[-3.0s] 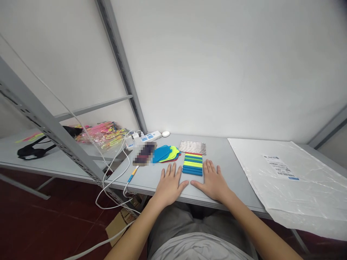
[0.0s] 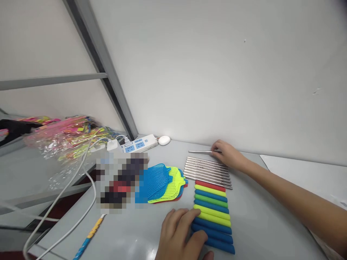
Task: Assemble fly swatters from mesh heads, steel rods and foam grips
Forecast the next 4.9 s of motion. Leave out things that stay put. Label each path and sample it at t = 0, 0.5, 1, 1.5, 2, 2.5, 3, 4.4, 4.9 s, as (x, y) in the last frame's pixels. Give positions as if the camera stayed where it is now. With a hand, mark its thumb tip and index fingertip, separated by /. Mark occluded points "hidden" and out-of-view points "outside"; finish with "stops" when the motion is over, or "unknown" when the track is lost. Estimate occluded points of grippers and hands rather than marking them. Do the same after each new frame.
steel rod: (205, 152) (264, 194) (273, 250) (275, 251) (275, 250) (271, 233) (273, 217) (330, 204) (300, 179)
blue foam grip: (216, 244) (216, 244) (216, 244) (220, 254) outside (233, 252) (255, 246) outside (289, 219)
right hand: (212, 152)/(213, 153) (282, 195)/(277, 199) (291, 235)/(289, 234) (294, 237)/(288, 233) (294, 236)/(286, 233) (293, 224)/(283, 223) (294, 215)/(290, 218) (318, 198)/(293, 194) (297, 240)/(284, 224)

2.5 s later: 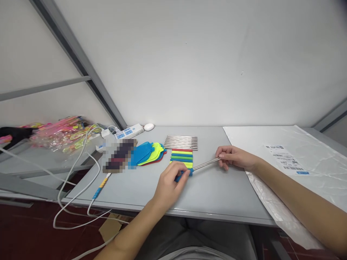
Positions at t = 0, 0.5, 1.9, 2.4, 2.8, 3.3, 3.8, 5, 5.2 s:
steel rod: (207, 163) (209, 155) (233, 138) (218, 128) (204, 127) (199, 126) (210, 116) (215, 122) (216, 123)
blue foam grip: (183, 174) (186, 161) (234, 170) (218, 155) (212, 148) (208, 148) (212, 144) (211, 146) (212, 148)
left hand: (187, 174)/(188, 175) (176, 150)/(181, 155) (239, 158)/(237, 160) (225, 138)/(227, 141) (211, 129)/(214, 129) (207, 129)/(209, 133) (212, 105)/(218, 118) (221, 121)/(224, 132) (221, 122)/(225, 134)
right hand: (219, 157)/(218, 160) (221, 152)/(221, 156) (230, 139)/(222, 142) (219, 163)/(217, 159) (214, 159)/(215, 160) (209, 158)/(216, 159) (211, 153)/(218, 158) (209, 150)/(218, 153) (209, 150)/(218, 154)

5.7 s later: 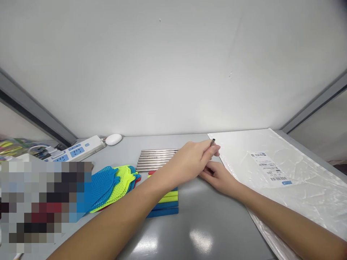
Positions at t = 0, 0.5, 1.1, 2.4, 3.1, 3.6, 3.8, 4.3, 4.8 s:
steel rod: (211, 144) (216, 145) (200, 141) (213, 194) hidden hidden hidden (216, 194) (235, 248)
blue foam grip: hidden hidden (228, 159) (226, 166) (228, 169) (227, 171) (227, 172) (225, 177) (249, 208)
left hand: (218, 146)/(221, 158) (224, 148)/(229, 161) (193, 126)/(189, 141) (222, 191)/(226, 187) (218, 186)/(225, 193) (217, 186)/(226, 193) (218, 187)/(227, 193) (221, 193)/(227, 197) (237, 229)/(238, 235)

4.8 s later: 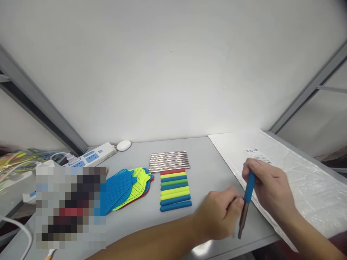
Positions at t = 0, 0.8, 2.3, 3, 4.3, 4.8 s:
steel rod: (243, 217) (228, 159) (229, 168) (233, 174) (201, 162) (195, 178)
blue foam grip: (250, 186) (230, 175) hidden hidden (218, 187) (220, 185)
left hand: (243, 203)/(244, 210) (229, 163)/(233, 189) (247, 174)/(242, 186) (246, 180)/(241, 191) (204, 161)/(215, 168) (183, 169)/(193, 171)
right hand: (249, 164)/(243, 177) (229, 179)/(225, 184) (225, 193)/(217, 190) (225, 193)/(216, 195) (217, 198)/(221, 209) (226, 191)/(222, 186)

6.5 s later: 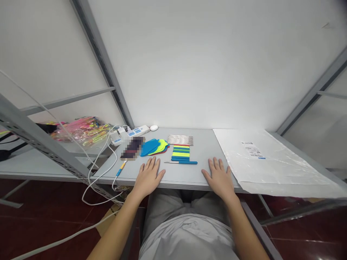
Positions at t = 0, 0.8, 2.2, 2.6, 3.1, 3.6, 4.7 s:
steel rod: (173, 162) (173, 162) (173, 162) (173, 162) (179, 165) (192, 157) (195, 168)
blue foam grip: (188, 163) (188, 163) (188, 163) (188, 163) (194, 167) (207, 160) (212, 165)
blue mesh swatter head: (150, 147) (150, 147) (150, 147) (155, 151) (155, 156) (160, 148) (170, 174)
left hand: (165, 172)/(161, 161) (165, 172)/(161, 161) (154, 152)/(157, 146) (160, 158)/(165, 154) (159, 164)/(167, 163) (155, 148)/(160, 140) (166, 160)/(163, 156)
right hand: (206, 171)/(211, 160) (206, 171)/(211, 161) (206, 172)/(211, 162) (204, 170)/(205, 160) (200, 167)/(199, 167) (214, 162)/(210, 162) (221, 159)/(220, 169)

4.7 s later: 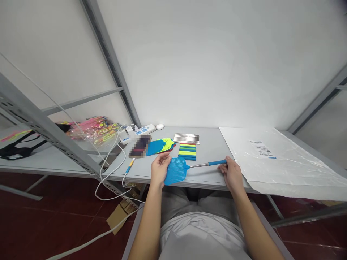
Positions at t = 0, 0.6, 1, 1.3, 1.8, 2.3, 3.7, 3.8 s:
left hand: (171, 157)/(169, 154) (172, 157)/(169, 154) (172, 157)/(169, 154) (172, 157)/(169, 154) (177, 153)/(178, 153) (177, 152)/(178, 152) (178, 157)/(173, 152) (177, 157)/(172, 152)
right hand: (227, 157)/(226, 167) (227, 156)/(226, 167) (228, 157)/(227, 168) (229, 157)/(226, 168) (228, 156)/(226, 166) (235, 157)/(231, 167) (225, 159)/(226, 169) (223, 162)/(223, 172)

